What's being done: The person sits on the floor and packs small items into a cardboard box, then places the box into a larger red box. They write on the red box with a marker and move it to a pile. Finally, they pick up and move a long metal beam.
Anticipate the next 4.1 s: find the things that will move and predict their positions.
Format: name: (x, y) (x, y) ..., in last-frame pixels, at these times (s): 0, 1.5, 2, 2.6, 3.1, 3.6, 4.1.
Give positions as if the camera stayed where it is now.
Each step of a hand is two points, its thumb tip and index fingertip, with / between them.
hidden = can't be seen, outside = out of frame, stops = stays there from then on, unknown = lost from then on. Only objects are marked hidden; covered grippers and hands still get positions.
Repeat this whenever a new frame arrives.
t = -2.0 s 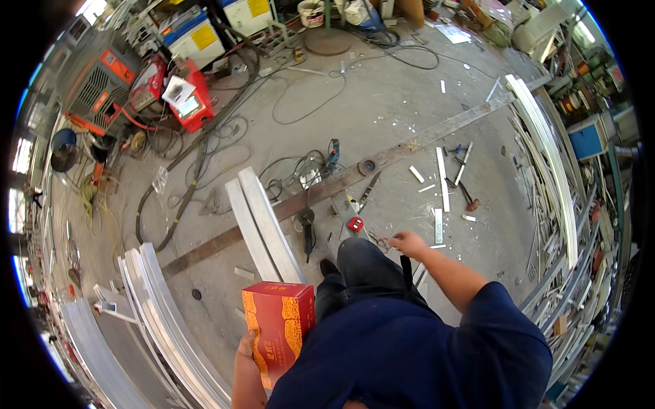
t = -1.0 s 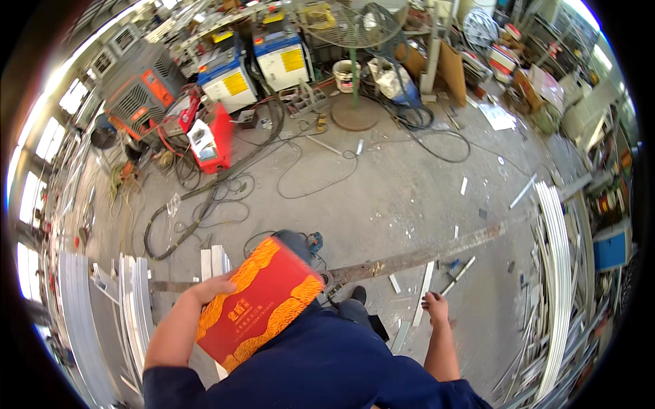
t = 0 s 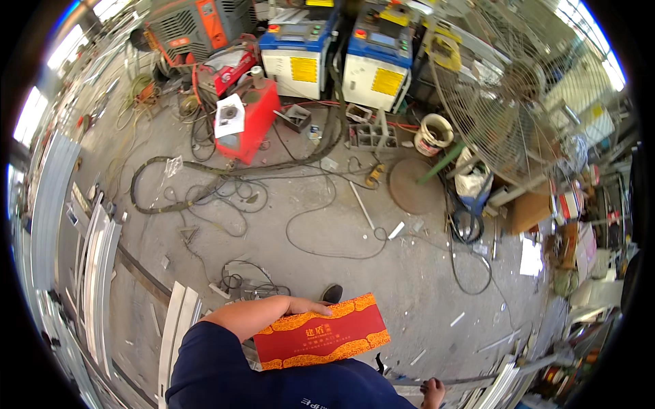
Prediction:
red box with gold pattern: (322, 332) (235, 212) (231, 194) (238, 179) (236, 178) (232, 172) (229, 168)
left hand: (331, 313)/(334, 311) (218, 203)/(234, 210) (215, 187)/(233, 194) (224, 180)/(229, 184) (228, 179)/(224, 188) (232, 179)/(216, 177) (227, 175)/(212, 172)
right hand: (426, 380)/(427, 377) (338, 202)/(336, 203) (301, 175)/(308, 180) (266, 172)/(273, 175) (238, 159)/(231, 161) (250, 104)/(251, 101) (256, 106)/(255, 106)

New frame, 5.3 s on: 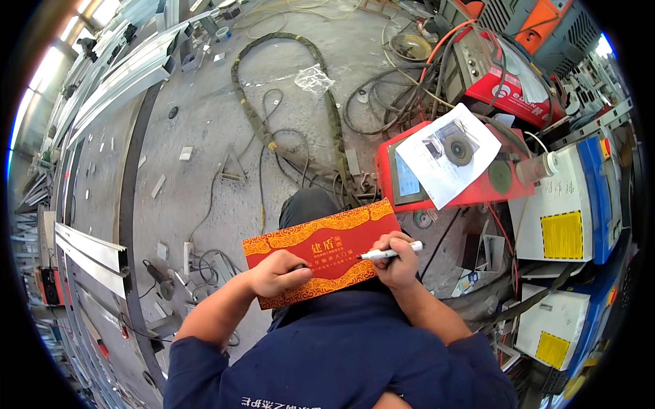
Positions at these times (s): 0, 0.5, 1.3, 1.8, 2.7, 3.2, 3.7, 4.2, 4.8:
white marker pen: (392, 252) (325, 254) (307, 261) (307, 261) (317, 262) (316, 262) (322, 250) (325, 246) (344, 237)
black marker cap: (299, 268) (262, 240) (241, 232) stops
left hand: (313, 275)/(304, 279) (271, 236)/(261, 245) (251, 225)/(257, 236) stops
right hand: (382, 244)/(372, 254) (319, 262)/(314, 256) (295, 268)/(292, 260) (302, 268)/(298, 260) (309, 266)/(305, 261) (311, 264)/(308, 261) (316, 252)/(313, 248) (318, 249)/(316, 246) (337, 242)/(332, 236)

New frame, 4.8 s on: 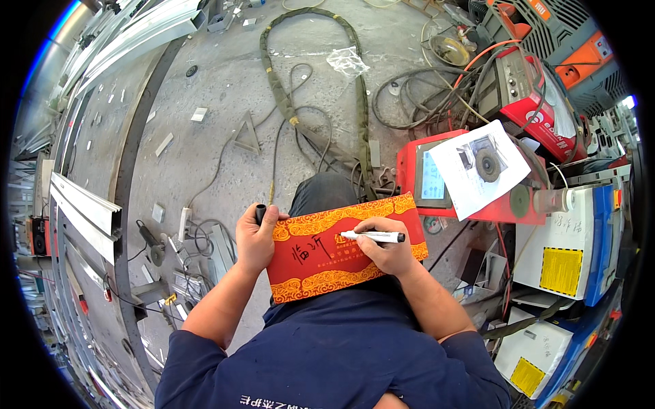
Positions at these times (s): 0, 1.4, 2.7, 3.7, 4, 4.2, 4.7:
white marker pen: (374, 236) (368, 234) (373, 240) (374, 228) (377, 231) (382, 230) (388, 227)
right hand: (361, 239)/(357, 232) (357, 235)/(353, 229) (359, 239)/(358, 236) (364, 229)/(362, 225) (366, 232)/(363, 229) (369, 230)/(367, 228) (374, 227)/(372, 226)

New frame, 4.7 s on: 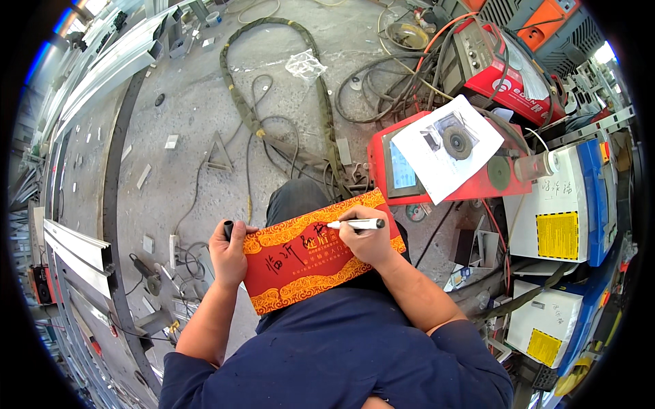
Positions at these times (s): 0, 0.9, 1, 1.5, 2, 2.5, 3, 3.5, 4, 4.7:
red box with gold pattern: (320, 252) (321, 253) (321, 252) (317, 256) (317, 257) (312, 250) (314, 248) (313, 256) (291, 333) (318, 340)
white marker pen: (357, 224) (336, 217) (321, 226) (290, 239) (281, 249) (493, 167) (482, 174) (482, 174) (482, 174) hidden
black marker cap: (228, 229) (249, 238) (256, 240) (258, 241) (249, 252) (490, 146) hidden hidden hidden hidden
left hand: (238, 222)/(242, 235) (262, 234)/(257, 234) (264, 236)/(259, 233) (260, 241)/(260, 233) (253, 248)/(255, 238) (236, 237)/(225, 225) (229, 229)/(233, 225) (241, 262)/(257, 262) (188, 328)/(231, 337) outside
right hand: (342, 226)/(339, 225) (328, 220)/(325, 215) (314, 228)/(310, 223) (277, 250)/(269, 238) (272, 254)/(259, 249) (492, 184)/(489, 173) (491, 175)/(495, 177) (381, 234)/(366, 232) (398, 337)/(367, 300) (437, 362)/(431, 272)

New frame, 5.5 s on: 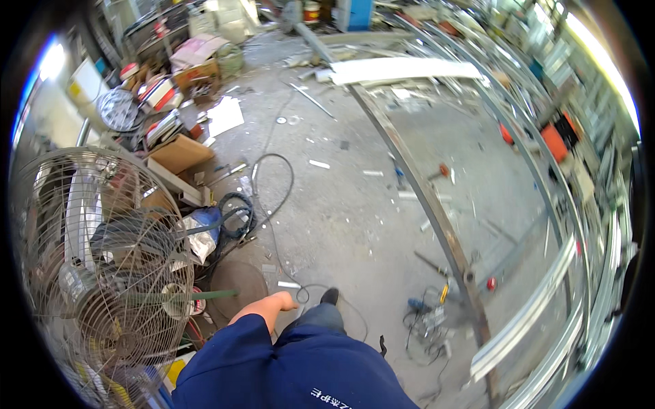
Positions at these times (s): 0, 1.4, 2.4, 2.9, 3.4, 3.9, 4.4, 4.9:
red box with gold pattern: hidden (341, 93) (246, 51) (195, 62) (158, 82) stops
left hand: (300, 308)/(288, 304) (231, 146)/(230, 155) (191, 124)/(191, 128) (170, 113)/(172, 117) (171, 96)/(174, 98) (170, 78)/(171, 83) (194, 73)/(196, 78) (256, 66)/(260, 67)
right hand: (394, 375)/(427, 366) (346, 92)/(354, 74) (248, 48)/(254, 37) (195, 56)/(201, 48) (157, 71)/(162, 69) (179, 80)/(183, 79) (164, 88)/(166, 90) (186, 84)/(187, 86)

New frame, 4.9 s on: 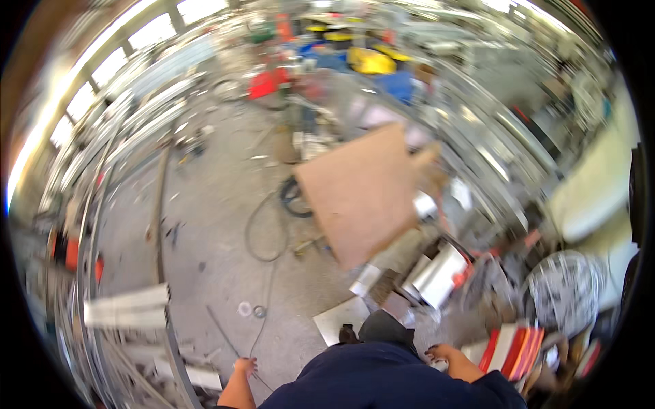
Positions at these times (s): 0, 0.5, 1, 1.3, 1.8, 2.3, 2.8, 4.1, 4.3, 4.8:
left hand: (256, 355)/(256, 358) (230, 347)/(232, 348) (215, 336)/(220, 341) (194, 301)/(197, 308) (153, 211)/(153, 218) (167, 196)/(167, 204) (168, 78)/(167, 79) (170, 103)/(170, 106) (174, 107)/(173, 112) (176, 117)/(176, 119)
right hand: (425, 352)/(425, 351) (378, 264)/(382, 264) (275, 211)/(283, 208) (256, 194)/(265, 191) (255, 191)/(259, 194) (231, 127)/(236, 126) (251, 109)/(254, 109) (221, 76)/(224, 76) (203, 74)/(205, 71) (199, 80)/(202, 81)

